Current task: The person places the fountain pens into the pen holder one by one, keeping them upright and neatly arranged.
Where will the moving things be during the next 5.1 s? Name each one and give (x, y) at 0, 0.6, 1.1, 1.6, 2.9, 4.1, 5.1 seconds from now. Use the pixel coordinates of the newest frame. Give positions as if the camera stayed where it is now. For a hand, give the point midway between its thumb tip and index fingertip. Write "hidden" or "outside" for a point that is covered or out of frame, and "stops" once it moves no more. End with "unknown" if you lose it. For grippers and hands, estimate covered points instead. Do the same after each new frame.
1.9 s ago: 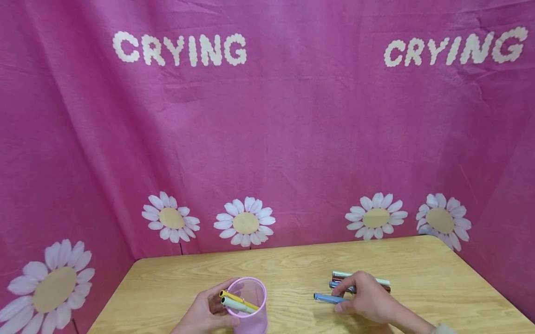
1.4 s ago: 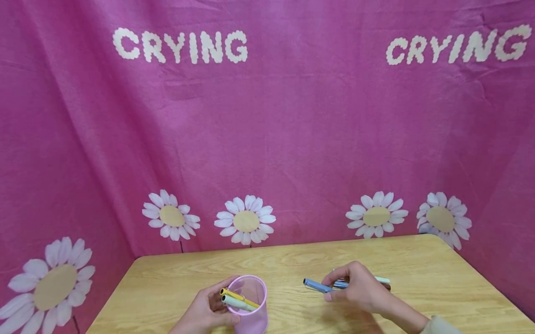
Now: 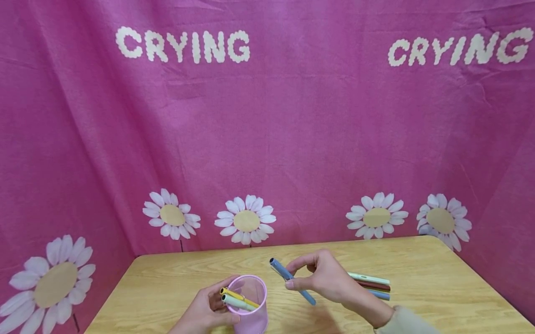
blue fountain pen: (292, 281) (281, 276) (271, 272) (263, 267) (251, 275) (243, 289) (244, 290)
right hand: (287, 274) (277, 270) (269, 265) (260, 260) (250, 266) (248, 279) (312, 292)

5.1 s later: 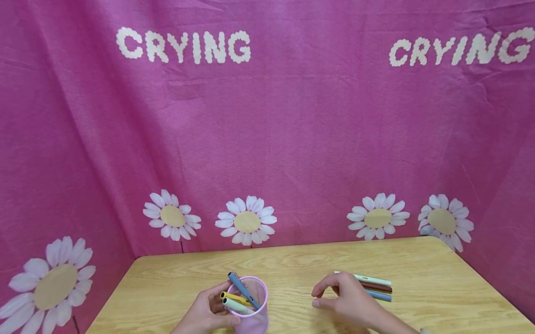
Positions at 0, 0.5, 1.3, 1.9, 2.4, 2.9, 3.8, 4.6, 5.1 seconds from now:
blue fountain pen: (370, 293) (370, 293) (370, 293) (361, 292) (361, 297) (358, 300) (352, 303) stops
right hand: (313, 293) (341, 300) (357, 295) (351, 289) (351, 292) (350, 297) (343, 301) (341, 296) (340, 296)

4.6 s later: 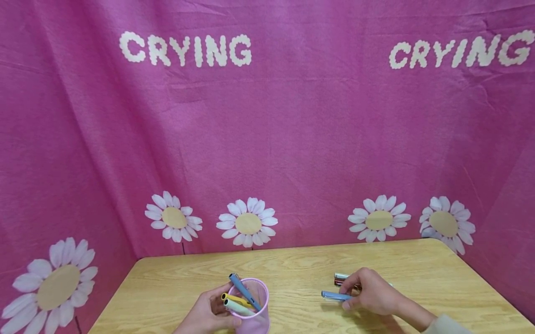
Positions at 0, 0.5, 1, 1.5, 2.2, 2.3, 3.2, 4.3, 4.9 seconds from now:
blue fountain pen: (348, 299) (348, 299) (346, 299) (340, 300) (329, 298) (328, 298) (314, 298) (284, 286) (268, 278)
right hand: (341, 298) (341, 298) (338, 297) (333, 297) (324, 295) (322, 294) (306, 290) (279, 279) (264, 271)

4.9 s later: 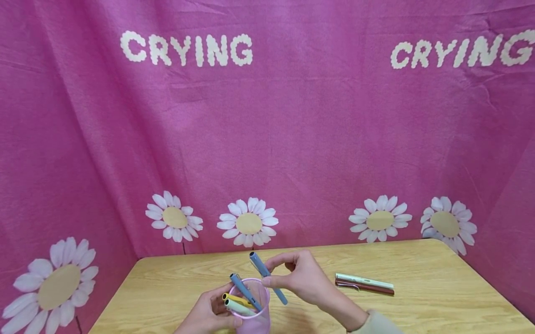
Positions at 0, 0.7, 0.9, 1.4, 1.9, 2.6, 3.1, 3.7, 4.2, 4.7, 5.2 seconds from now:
blue fountain pen: (268, 278) (252, 274) (251, 273) (250, 277) (250, 280) (250, 286) (249, 292) stops
right hand: (265, 271) (250, 266) (249, 266) (248, 269) (249, 272) (249, 281) (249, 288) (286, 281) (329, 277) (356, 280) (357, 286)

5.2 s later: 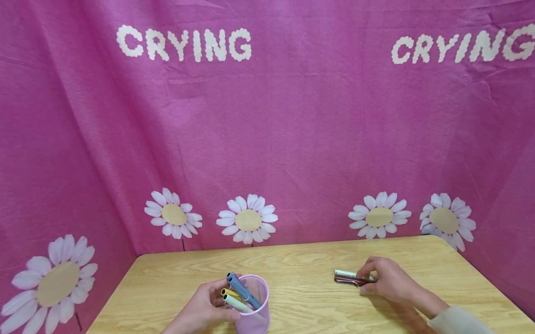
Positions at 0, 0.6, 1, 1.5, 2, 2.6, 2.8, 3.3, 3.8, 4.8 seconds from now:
dark red fountain pen: (363, 282) (360, 291) (357, 295) (354, 296) (351, 297) (351, 297) (350, 298) (348, 300) (341, 300) (321, 293)
right hand: (356, 282) (353, 288) (350, 291) (348, 293) (342, 294) (343, 294) (342, 293) (341, 296) (334, 293) (315, 284)

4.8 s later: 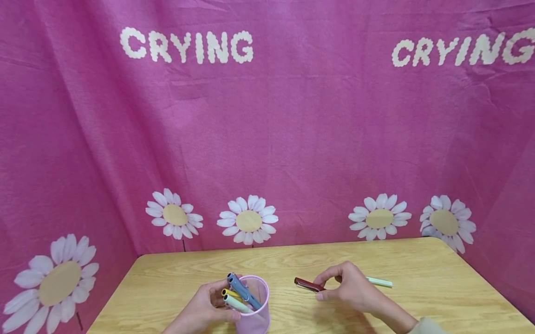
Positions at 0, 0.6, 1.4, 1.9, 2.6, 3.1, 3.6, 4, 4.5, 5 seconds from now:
dark red fountain pen: (323, 290) (312, 290) (295, 286) (281, 282) (266, 275) (259, 270) (252, 278) (252, 284) (250, 289) (247, 297)
right hand: (315, 285) (305, 284) (290, 279) (278, 275) (264, 268) (258, 263) (252, 272) (251, 279) (250, 285) (258, 283)

